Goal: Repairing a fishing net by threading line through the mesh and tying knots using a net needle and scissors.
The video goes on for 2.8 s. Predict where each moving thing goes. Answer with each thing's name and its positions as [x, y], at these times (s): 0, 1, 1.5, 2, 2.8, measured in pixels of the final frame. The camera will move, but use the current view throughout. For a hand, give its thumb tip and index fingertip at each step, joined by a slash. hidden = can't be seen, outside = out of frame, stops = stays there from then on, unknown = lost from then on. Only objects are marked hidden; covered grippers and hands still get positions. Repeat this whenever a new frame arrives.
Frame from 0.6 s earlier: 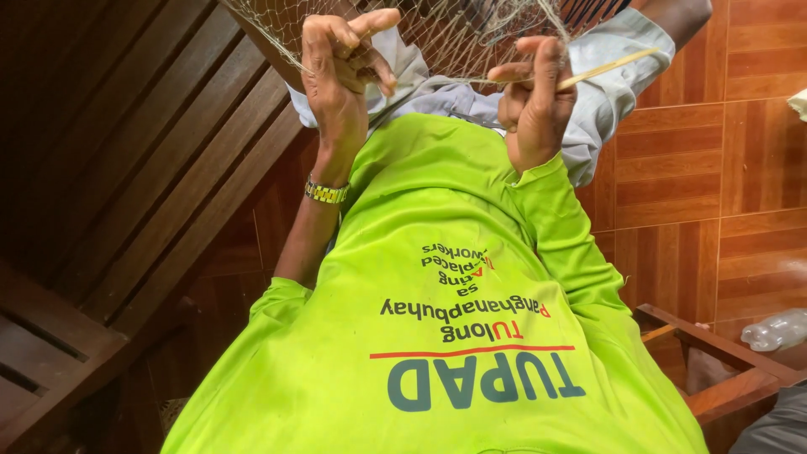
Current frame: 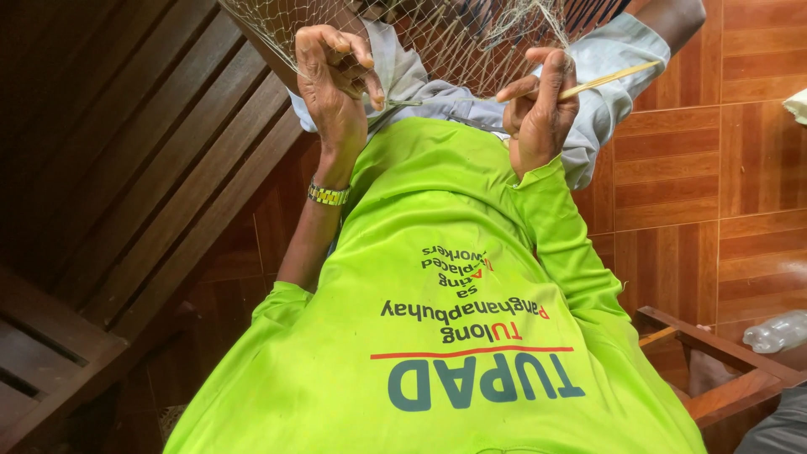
fishing net: [441, 40] [431, 25] [421, 28] [428, 28] [469, 32]
wooden net needle: [593, 83] [575, 96] [582, 100] [607, 100] [666, 110]
left hand: [309, 44]/[343, 50] [269, 42]/[282, 10] [229, 38]/[159, 11] [264, 66]/[193, 38] outside
right hand: [559, 56]/[528, 57] [544, 68]/[516, 71] [554, 73]/[525, 75] [578, 70]/[550, 73] [636, 78]/[604, 80]

